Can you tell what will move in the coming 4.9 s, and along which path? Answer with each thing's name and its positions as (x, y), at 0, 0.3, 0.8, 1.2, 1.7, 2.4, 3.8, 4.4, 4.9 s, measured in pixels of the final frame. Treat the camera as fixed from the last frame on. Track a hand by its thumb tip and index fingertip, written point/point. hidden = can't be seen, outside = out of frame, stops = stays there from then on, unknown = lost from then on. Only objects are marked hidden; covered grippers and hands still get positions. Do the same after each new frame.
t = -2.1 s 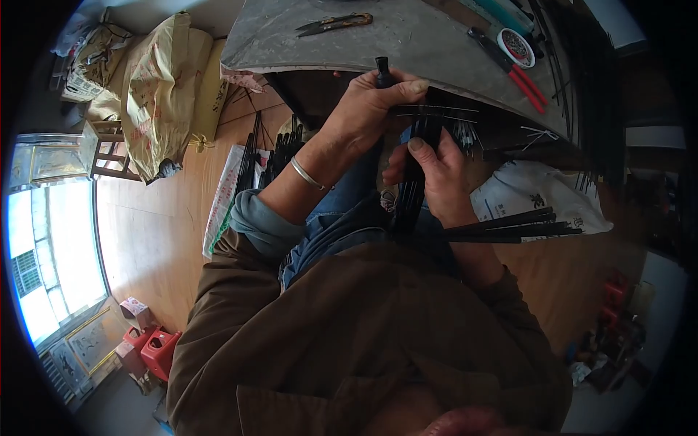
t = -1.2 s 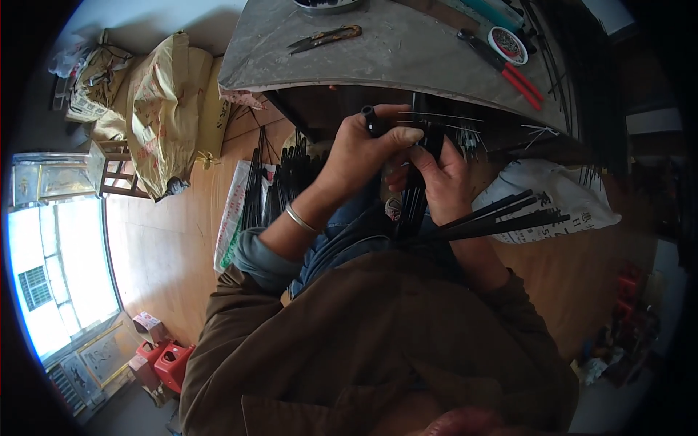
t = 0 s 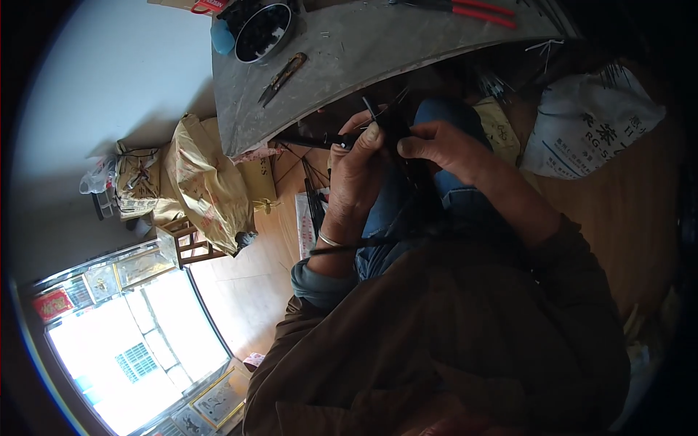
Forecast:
black umbrella rib bundle: (412, 172) (414, 172) (410, 162) (410, 169) (409, 168) (408, 170) (414, 169) (419, 166) (418, 150)
black plastic umbrella runner: (339, 140) (341, 148) (320, 71) (352, 72) (356, 71) (355, 77) (373, 81) (377, 73) (386, 52)
left hand: (372, 127)/(379, 108) (380, 125)/(382, 110) (310, 60)/(358, 62) (362, 72)/(384, 76) (367, 81)/(375, 66) (347, 73)/(379, 74) (391, 128)/(389, 107) (395, 128)/(393, 101) (383, 96)/(372, 80)
right hand: (394, 146)/(395, 155) (392, 143)/(388, 128) (384, 139)/(380, 117) (388, 136)/(388, 133) (385, 132)/(386, 131) (386, 128)/(387, 127) (399, 142)/(399, 140) (403, 127)/(388, 119) (398, 107)/(391, 94)

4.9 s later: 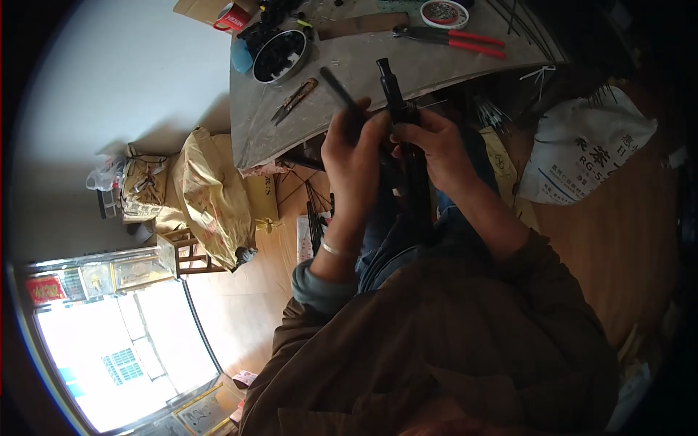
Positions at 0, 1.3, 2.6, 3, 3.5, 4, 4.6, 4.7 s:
black umbrella rib bundle: (413, 169) (407, 173) (407, 184) (404, 180) (397, 185) (404, 188) stops
black plastic umbrella runner: (388, 81) (388, 84) (377, 90) (372, 88) (364, 94) (372, 94) (378, 92) (379, 92)
left hand: (384, 119)/(375, 105) (390, 125)/(388, 118) (385, 129)/(378, 115) (387, 127)/(380, 122) (374, 129)/(372, 125) (379, 132)/(378, 123) (385, 132)/(381, 119) (389, 132)/(383, 119)
right hand: (398, 130)/(392, 119) (404, 134)/(406, 138) (395, 137)/(402, 145) (388, 140)/(399, 148) (386, 143)/(392, 151) (390, 143)/(399, 153) stops

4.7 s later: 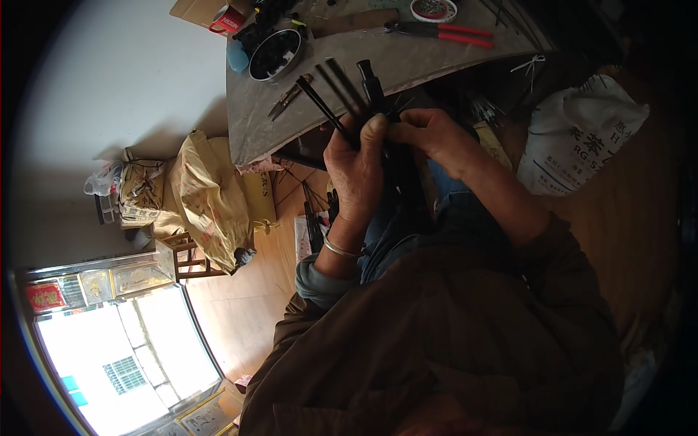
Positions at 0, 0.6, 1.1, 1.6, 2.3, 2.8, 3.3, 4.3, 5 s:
black umbrella rib bundle: (399, 171) (394, 177) (392, 176) (392, 177) (392, 176) (393, 171) (401, 157) (390, 160) (401, 161)
black plastic umbrella runner: (371, 82) (364, 87) (358, 87) (353, 92) (359, 90) (359, 86) (384, 66) (354, 73) (366, 75)
left hand: (381, 118)/(375, 107) (370, 119)/(370, 110) (368, 111)/(372, 115) (362, 118)/(364, 113) (371, 122)/(377, 113) (367, 119)/(368, 108) (379, 96)/(398, 91) (356, 93)/(382, 93) (372, 104)/(378, 105)
right hand: (386, 130)/(396, 139) (379, 135)/(392, 144) (376, 138)/(389, 146) (373, 137)/(388, 146) (376, 141)/(389, 149) (379, 132)/(393, 140) (390, 120)/(393, 110) (381, 115)/(386, 92) (409, 109)/(404, 110)

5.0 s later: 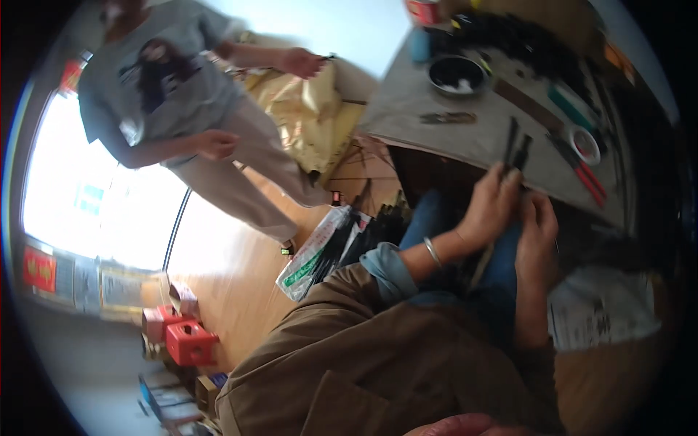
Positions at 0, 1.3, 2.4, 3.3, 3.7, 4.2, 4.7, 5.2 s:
black umbrella rib bundle: (497, 231) (485, 228) (497, 236) (472, 216) (481, 216) stops
black plastic umbrella runner: (522, 153) (508, 153) (530, 161) (483, 150) (499, 134) (502, 140) (511, 145) (503, 146)
red-handled pliers: (576, 166) (576, 166) (572, 159) (578, 183) (537, 218) (544, 208) (537, 241) (532, 237)
left hand: (515, 176)/(514, 180) (504, 177)/(508, 176) (520, 183)/(523, 196) (481, 157)/(484, 178) (490, 143)/(507, 173) (493, 151)/(509, 175) (510, 171)/(507, 179) (494, 183)/(497, 175)
right hand: (530, 199)/(524, 196) (552, 178)/(552, 177) (560, 165)/(571, 160) (582, 181)/(572, 181) (538, 236)/(547, 235) (557, 231)/(565, 217) (537, 263)/(537, 246) (534, 259)/(531, 245)

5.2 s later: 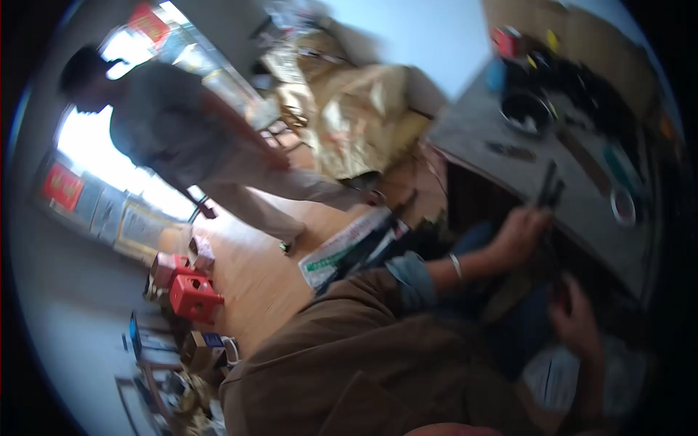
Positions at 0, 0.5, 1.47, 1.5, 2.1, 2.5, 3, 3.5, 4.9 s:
black umbrella rib bundle: (521, 256) (522, 270) (530, 273) (530, 273) (534, 270) (535, 270) (538, 284) (529, 251) (531, 242)
black plastic umbrella runner: (556, 194) (563, 200) (581, 213) (581, 214) (578, 208) (583, 211) (593, 224) (567, 182) (563, 179)
red-handled pliers: (560, 286) (570, 289) (562, 304) (563, 305) (579, 298) (580, 302) (585, 313) (549, 374) hidden
left hand: (539, 226)/(543, 219) (555, 213)/(555, 239) (566, 217)/(566, 250) (567, 218)/(566, 251) (568, 216)/(569, 243) (575, 218)/(571, 244) (585, 245)/(578, 252) (566, 191)/(556, 217) (562, 186)/(553, 211)
right hand: (555, 307)/(555, 293) (566, 316)/(563, 313) (556, 316)/(541, 330) (556, 315)/(540, 331) (563, 315)/(563, 327) (568, 318)/(568, 329) (572, 325)/(575, 331) (549, 365)/(537, 374) unknown

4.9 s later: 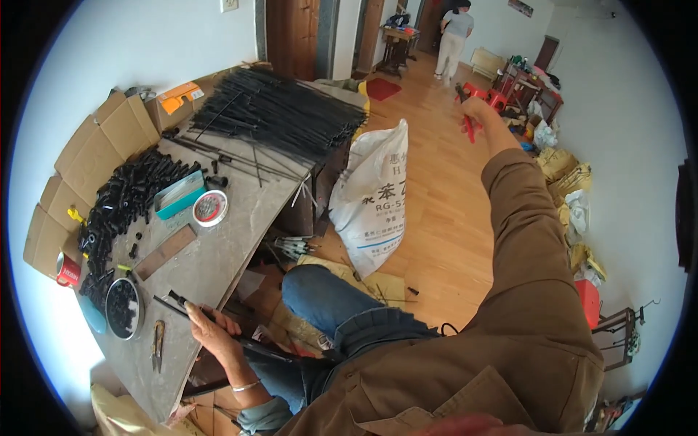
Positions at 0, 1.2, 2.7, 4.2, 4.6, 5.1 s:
black umbrella rib bundle: (242, 341) (242, 339) (244, 340) (242, 348) (249, 357) (259, 362)
black plastic umbrella runner: (180, 300) (181, 299) (181, 298) (182, 306) (184, 309) (192, 313)
red-handled pliers: (467, 111) (343, 307) (344, 301) (348, 310) (288, 291) (271, 284)
left hand: (186, 304)/(211, 312) (186, 307)/(211, 313) (186, 307)/(212, 312) (186, 314)/(211, 324) (187, 322)/(223, 322) (198, 327)/(234, 317)
right hand: (458, 110)/(459, 112) (335, 308)/(331, 312) (340, 299)/(332, 306) (337, 304)/(332, 310) (301, 305)/(293, 285) (292, 281)/(273, 270)

